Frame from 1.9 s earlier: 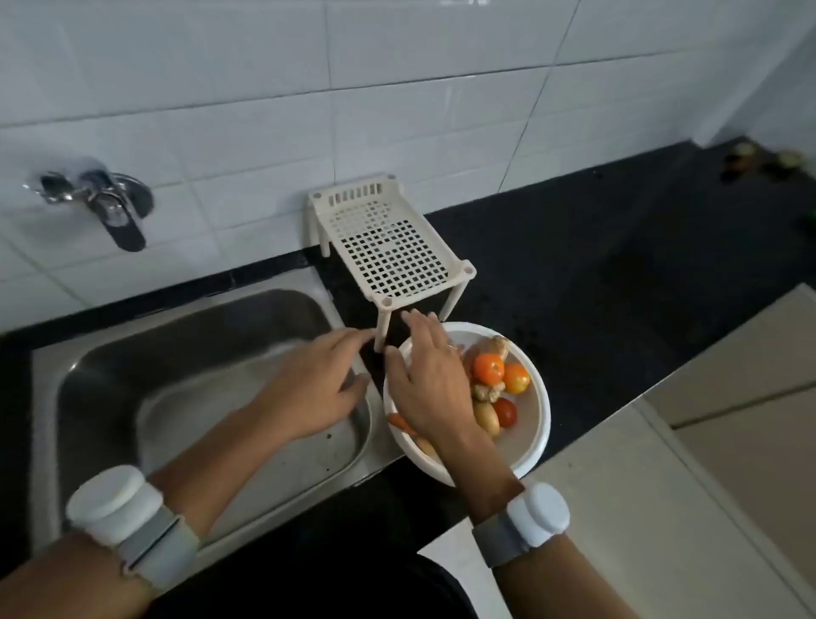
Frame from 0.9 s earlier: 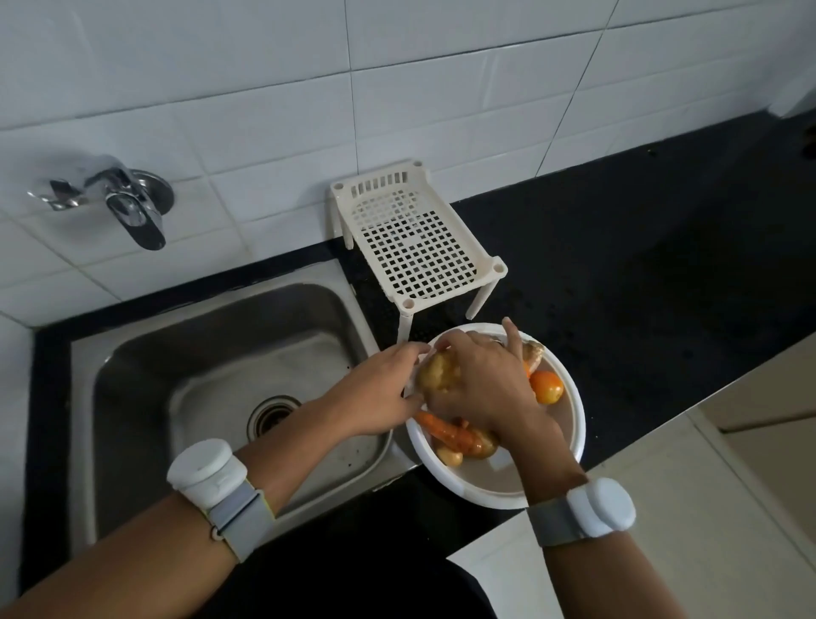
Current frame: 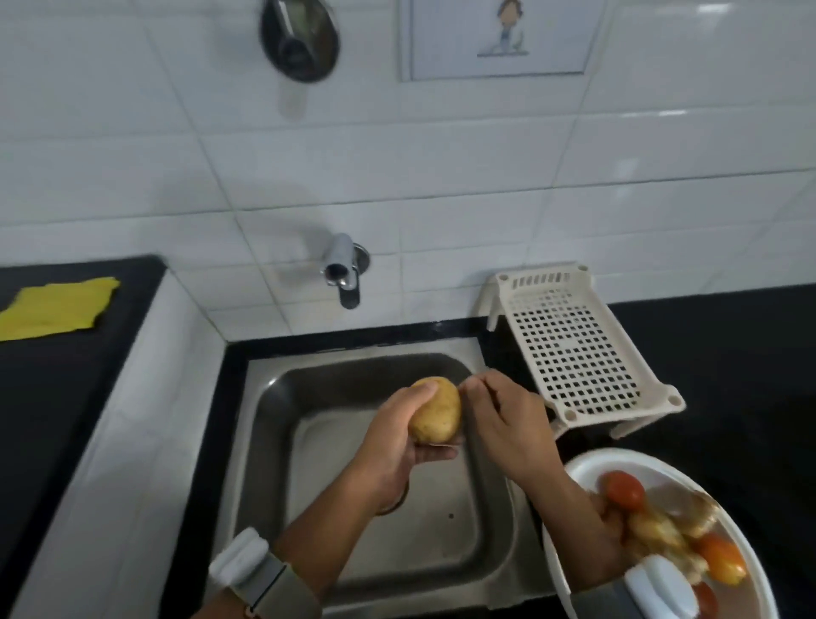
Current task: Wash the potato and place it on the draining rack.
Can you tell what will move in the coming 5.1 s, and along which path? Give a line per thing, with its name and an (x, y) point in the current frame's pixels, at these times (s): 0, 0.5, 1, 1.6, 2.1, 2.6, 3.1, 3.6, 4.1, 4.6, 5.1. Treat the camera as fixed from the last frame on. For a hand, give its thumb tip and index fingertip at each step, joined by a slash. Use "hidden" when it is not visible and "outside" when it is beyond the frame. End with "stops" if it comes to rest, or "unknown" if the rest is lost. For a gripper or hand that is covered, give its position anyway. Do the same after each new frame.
large yellow potato: (435, 410) (352, 399) (359, 374) (366, 360) (355, 348) (341, 340) (343, 329) (343, 336) (351, 327) (341, 321) (348, 321)
chrome tap lever: (349, 294) (338, 292) (331, 289) (317, 279) (300, 273) stops
left hand: (440, 384)/(445, 393) (349, 363)/(361, 378) (357, 343)/(365, 354) (355, 327)/(363, 336) (333, 324)/(345, 349) (321, 322)/(337, 324) (332, 321)/(342, 318) (320, 305)/(372, 328) (323, 307)/(346, 317) (320, 307)/(347, 314) (342, 306)/(347, 307)
right hand: (475, 380)/(465, 395) (344, 276)/(335, 269) (343, 291)/(324, 287) (351, 286)/(342, 269) (364, 309)/(341, 323) (350, 304)/(335, 309) (336, 313)/(327, 294) (346, 302)/(339, 299) (333, 310)/(321, 310) (317, 316)/(315, 295) (333, 297)/(321, 298)

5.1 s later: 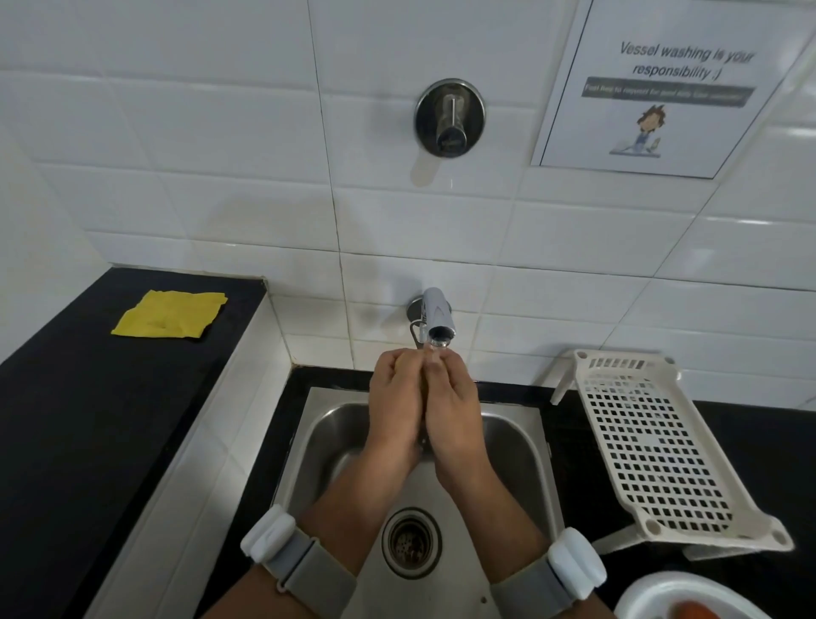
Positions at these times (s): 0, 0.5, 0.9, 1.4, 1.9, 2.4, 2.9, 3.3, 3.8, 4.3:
large yellow potato: (433, 377) (438, 378) (428, 386) (433, 382) (438, 379) (435, 367) (425, 377) (423, 369) (432, 401) (431, 410)
left hand: (427, 361)/(433, 363) (406, 353)/(422, 365) (416, 352)/(438, 353) (438, 356)/(444, 343) (433, 352)/(450, 358) (393, 336)/(429, 370) (410, 344)/(428, 364) (414, 353)/(443, 364) (457, 385)/(436, 369) (427, 373)/(428, 374)
right hand: (424, 353)/(411, 350) (419, 358)/(414, 357) (440, 345)/(413, 358) (466, 343)/(434, 350) (418, 368)/(424, 335) (425, 348)/(430, 333) (431, 343)/(417, 346) (416, 370)/(411, 365) (429, 335)/(425, 330) (441, 340)/(436, 353)

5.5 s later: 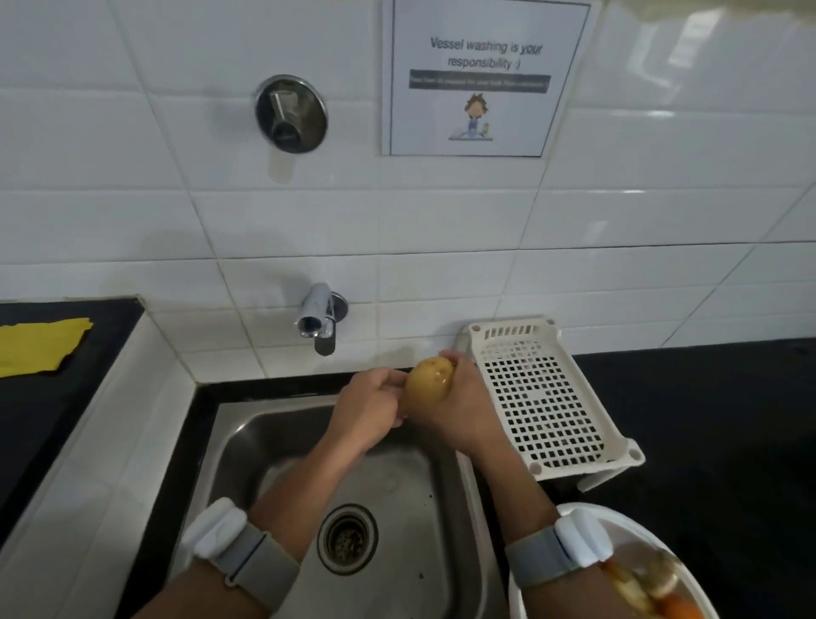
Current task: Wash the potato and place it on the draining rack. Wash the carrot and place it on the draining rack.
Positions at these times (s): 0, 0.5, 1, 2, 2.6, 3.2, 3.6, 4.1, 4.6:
large yellow potato: (428, 384) (507, 346) (500, 344) stops
small orange carrot: hidden hidden hidden hidden (560, 547) (403, 462) (310, 430) (315, 409) (332, 407)
left hand: (392, 398)/(414, 383) (464, 375)/(471, 353) (465, 380)/(471, 348) outside (545, 523)/(554, 511) (427, 453)/(431, 468) (309, 395)/(338, 416) (310, 368)/(328, 387) (330, 371)/(346, 377)
right hand: (400, 409)/(438, 355) (490, 354)/(519, 328) (495, 361)/(531, 327) outside/(584, 606) (582, 523)/(564, 537) (418, 425)/(405, 434) (324, 323)/(321, 309) (317, 326)/(301, 337) (313, 331)/(295, 337)

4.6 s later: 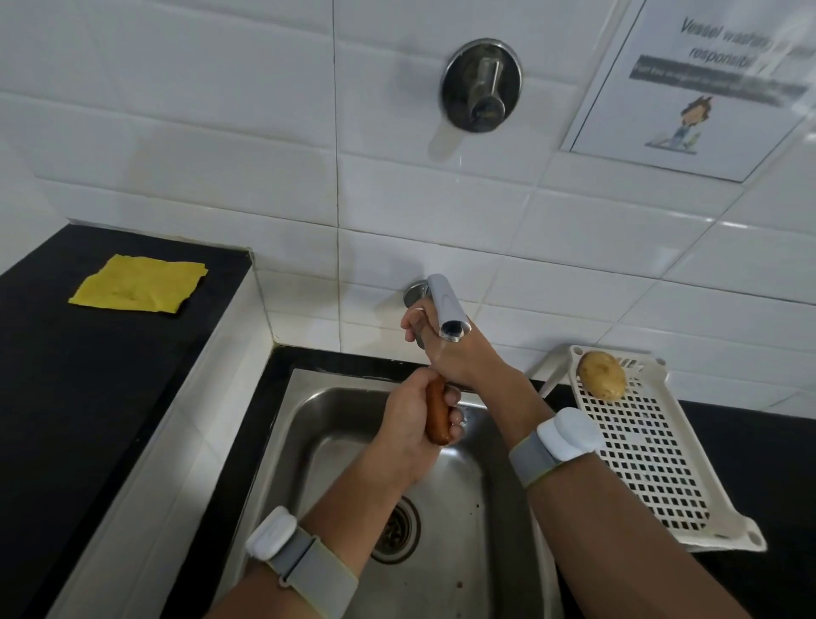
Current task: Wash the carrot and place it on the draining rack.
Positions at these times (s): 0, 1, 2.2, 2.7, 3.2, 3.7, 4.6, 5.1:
small orange carrot: (437, 411) hidden (438, 382) (436, 372) (419, 380) hidden hidden (424, 366)
left hand: (440, 373)/(457, 383) (398, 346)/(427, 353) (423, 340)/(451, 353) (409, 334)/(430, 346) (401, 356)/(430, 402) (401, 358)/(414, 393) (414, 352)/(418, 379) (405, 347)/(416, 381)
right hand: (422, 324)/(405, 326) (421, 339)/(399, 381) (430, 382)/(426, 357) (424, 384)/(429, 351) (435, 327)/(423, 369) (442, 329)/(431, 370) (440, 333)/(440, 366) (441, 323)/(418, 364)

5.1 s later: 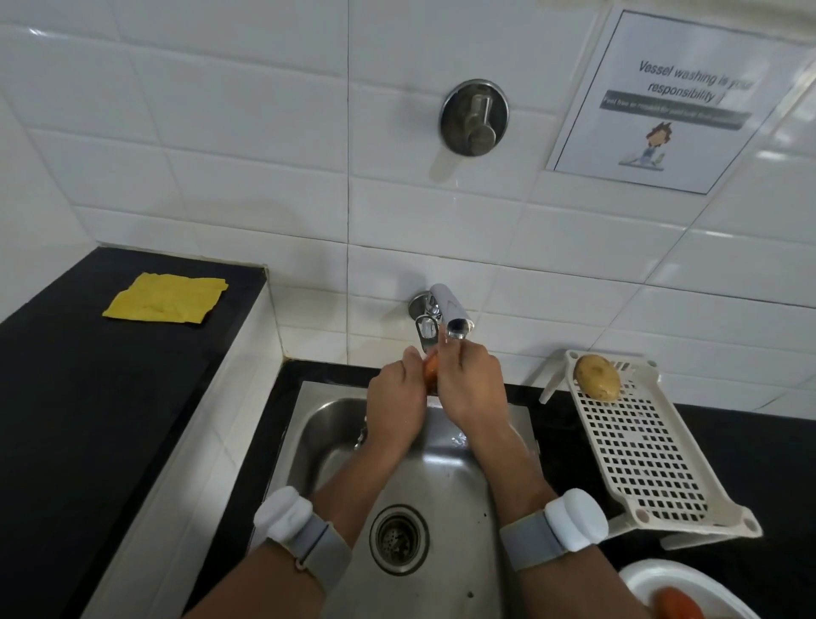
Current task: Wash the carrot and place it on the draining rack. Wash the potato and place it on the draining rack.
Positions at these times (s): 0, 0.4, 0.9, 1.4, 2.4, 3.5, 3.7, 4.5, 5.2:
small orange carrot: (431, 368) (428, 364) (435, 371) (442, 378) (433, 402) (635, 408) (651, 403) (624, 393) (624, 393)
left hand: (413, 350)/(424, 383) (442, 365)/(421, 344) (435, 347)/(448, 372) (445, 385)/(464, 376) (440, 389)/(441, 364) (577, 401)/(590, 373) (597, 395)/(617, 361) (636, 451)/(658, 417) outside
right hand: (447, 326)/(426, 365) (461, 374)/(446, 360) (426, 424)/(430, 402) (474, 347)/(461, 327) (441, 404)/(429, 383) (643, 408)/(639, 409) (659, 389)/(658, 410) (693, 451)/(672, 429) outside

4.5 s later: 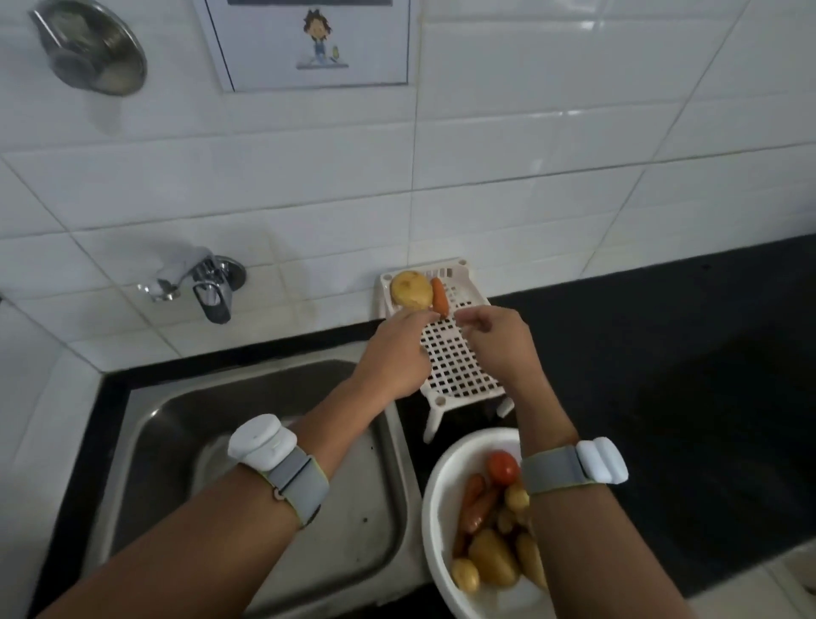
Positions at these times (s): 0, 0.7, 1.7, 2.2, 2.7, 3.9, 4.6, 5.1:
round blemished potato: hidden (526, 503) (513, 486) (508, 485) (459, 447) (198, 394) (210, 361) (214, 361)
left hand: (417, 346)/(437, 309) (491, 493)/(507, 471) (469, 494)/(486, 461) (487, 514)/(489, 453) (494, 489)/(464, 416) (177, 378)/(226, 376) (197, 334)/(219, 343) (208, 331)/(224, 337)
right hand: (471, 329)/(456, 315) (537, 504)/(533, 486) (487, 507)/(509, 502) (511, 491)/(506, 457) (478, 390)/(469, 425) (199, 293)/(195, 289) (207, 307)/(195, 312) (199, 310)/(203, 305)

